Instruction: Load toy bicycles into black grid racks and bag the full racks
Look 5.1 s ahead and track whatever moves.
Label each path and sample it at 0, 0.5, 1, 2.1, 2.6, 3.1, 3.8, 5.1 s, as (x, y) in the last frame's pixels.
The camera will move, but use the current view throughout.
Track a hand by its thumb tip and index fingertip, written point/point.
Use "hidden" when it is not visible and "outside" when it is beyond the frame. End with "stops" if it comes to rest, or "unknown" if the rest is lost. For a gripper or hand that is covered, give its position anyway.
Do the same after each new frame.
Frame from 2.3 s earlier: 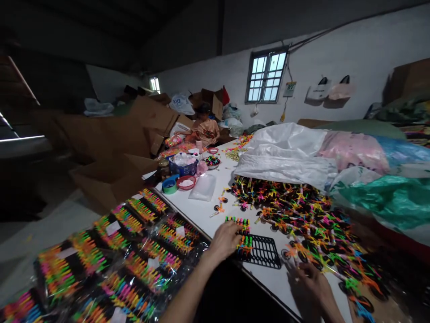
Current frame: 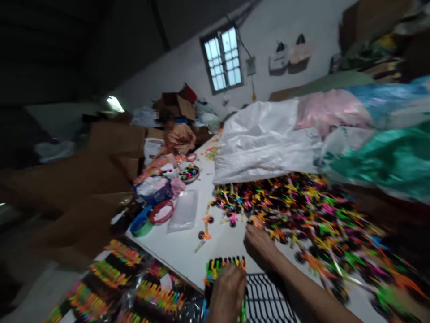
black grid rack with toy bicycles: (247, 296) (235, 276) (234, 273) (233, 278) (235, 274) (231, 270) (232, 274) (228, 272)
orange toy bicycle: (255, 223) (244, 235) (266, 266) (238, 286) hidden hidden hidden hidden
yellow toy bicycle: hidden hidden hidden hidden hidden (246, 231) (248, 242) (236, 247)
left hand: (238, 271)/(244, 277) (230, 262)/(235, 264) (231, 251)/(234, 250) (244, 291)/(241, 294) (238, 299)/(243, 293) (234, 291)/(241, 291) (231, 267)/(230, 259) (236, 255)/(236, 247)
right hand: (248, 237)/(244, 237) (252, 241)/(251, 240) (259, 273)/(257, 272) (244, 294)/(241, 290) (246, 234)/(240, 229) (252, 240)/(249, 236) (251, 262)/(251, 260) (242, 260)/(235, 255)

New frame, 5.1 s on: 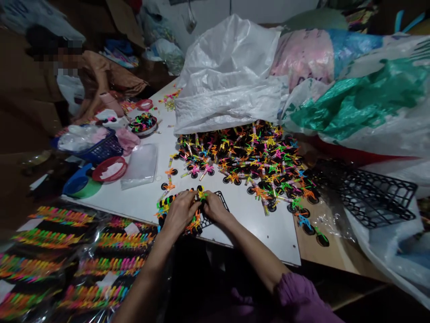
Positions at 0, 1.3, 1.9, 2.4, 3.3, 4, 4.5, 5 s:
black grid rack with toy bicycles: (192, 214) (197, 211) (196, 212) (192, 212) (196, 219) (196, 218) (195, 215) (197, 226)
pink toy bicycle: (208, 169) (213, 181) (208, 215) (202, 218) (202, 218) hidden hidden hidden
pink toy bicycle: (195, 170) (195, 170) (195, 170) (195, 170) (212, 180) (209, 198) (208, 196) (203, 198)
left hand: (200, 200)/(201, 193) (201, 198)/(202, 198) (206, 222)/(204, 210) (203, 227)/(208, 224) (194, 204)/(193, 204) (209, 202)/(210, 195) (209, 201)/(208, 203) (208, 215)/(209, 213)
right hand: (206, 202)/(201, 200) (213, 192)/(214, 191) (211, 222)/(205, 217) (202, 186)/(199, 185) (211, 187)/(213, 187) (211, 205)/(206, 201) (208, 205)/(206, 203) (222, 182)/(222, 180)

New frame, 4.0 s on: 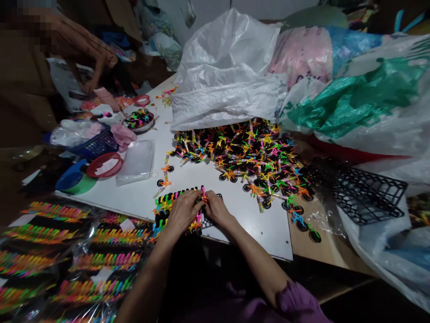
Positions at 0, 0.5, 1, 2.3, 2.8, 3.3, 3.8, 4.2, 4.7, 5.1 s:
black grid rack with toy bicycles: (190, 214) (190, 211) (191, 222) (182, 212) (180, 207) (189, 214) (186, 218) (189, 219) (187, 216) (181, 217)
yellow and green toy bicycle: hidden hidden (225, 167) hidden (196, 212) (201, 218) (201, 218) hidden hidden hidden
green and orange toy bicycle: hidden hidden hidden hidden hidden (237, 171) (236, 181) (235, 182) (208, 179) (198, 196)
left hand: (204, 198)/(205, 192) (203, 198)/(203, 200) (203, 211)/(203, 209) (194, 209)/(196, 205) (199, 218)/(200, 211) (202, 230)/(209, 224) (197, 232)/(202, 226) (199, 215)/(198, 206) (198, 198)/(199, 196) (195, 198)/(200, 196)
right hand: (207, 202)/(202, 197) (204, 202)/(201, 199) (218, 179)/(218, 178) unknown

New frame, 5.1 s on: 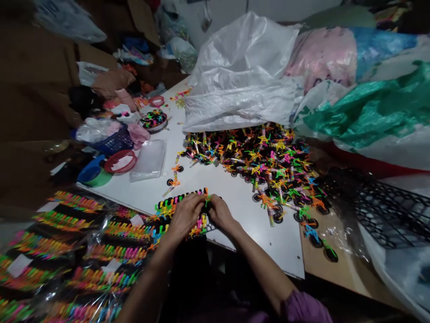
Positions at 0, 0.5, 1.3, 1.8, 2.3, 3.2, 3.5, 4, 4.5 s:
green toy bicycle: hidden hidden (193, 155) (218, 182) (217, 192) (213, 217) (206, 214) (207, 218) (205, 219)
left hand: (203, 200)/(208, 198) (202, 202)/(209, 197) (204, 205)/(209, 207) (205, 204)/(207, 207) (211, 196)/(206, 184) (211, 224)/(211, 215) (209, 221)/(212, 216) (205, 226)/(212, 223) (205, 197)/(206, 195)
right hand: (210, 205)/(206, 204) (212, 203)/(206, 203) (194, 166)/(192, 167) (222, 187)/(223, 186) unknown

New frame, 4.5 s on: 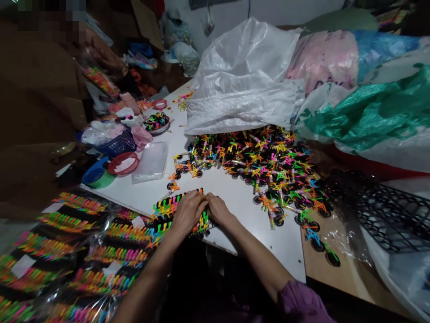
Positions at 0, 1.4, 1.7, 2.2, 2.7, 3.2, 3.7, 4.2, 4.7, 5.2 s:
black grid rack with toy bicycles: (186, 217) (185, 226) (185, 224) (188, 224) (187, 223) (191, 222) (188, 225) (187, 222) (186, 226) (186, 229)
yellow and orange toy bicycle: hidden (216, 199) (208, 202) (204, 200) hidden hidden hidden hidden hidden hidden
yellow and blue toy bicycle: hidden (217, 178) (217, 178) (210, 168) (230, 201) (227, 202) (226, 208) (214, 220) (212, 223) hidden
left hand: (205, 202)/(206, 200) (204, 205)/(208, 203) (209, 206)/(209, 200) (208, 207)/(209, 209) (207, 203)/(207, 203) (209, 212)/(207, 204) (220, 222)/(210, 218) (213, 229)/(214, 222) (212, 236)/(216, 233) (210, 207)/(212, 207)
right hand: (207, 206)/(202, 204) (210, 207)/(209, 204) (210, 209)/(205, 205) (207, 176)/(206, 175) (237, 203)/(237, 202) (232, 210)/(233, 210) (228, 219)/(227, 216) (218, 226)/(212, 224) (219, 220)/(215, 221) (227, 206)/(224, 205)

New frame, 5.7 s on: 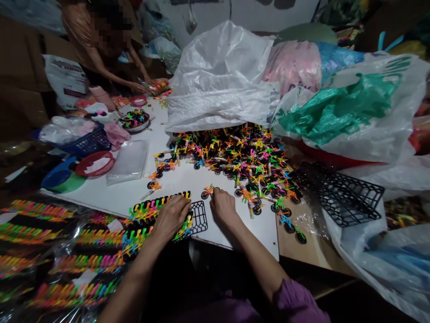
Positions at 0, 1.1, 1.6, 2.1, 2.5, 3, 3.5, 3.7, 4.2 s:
orange and green toy bicycle: (209, 192) (200, 205) (197, 201) (197, 203) (200, 204) (195, 216) (197, 207) (197, 208) (202, 204)
left hand: (190, 204)/(192, 205) (205, 209)/(204, 205) (201, 204)/(200, 198) (195, 206)/(197, 202) (200, 205)/(198, 200) (197, 216)/(194, 214) (197, 208)/(194, 203) (197, 208)/(194, 203) (186, 202)/(189, 197)
right hand: (213, 196)/(213, 194) (196, 224)/(202, 221) (199, 207)/(200, 198) (203, 207)/(200, 203) (204, 208)/(201, 202) (201, 217)/(199, 213) (202, 213)/(202, 202) (205, 224)/(207, 218) (197, 206)/(198, 205)

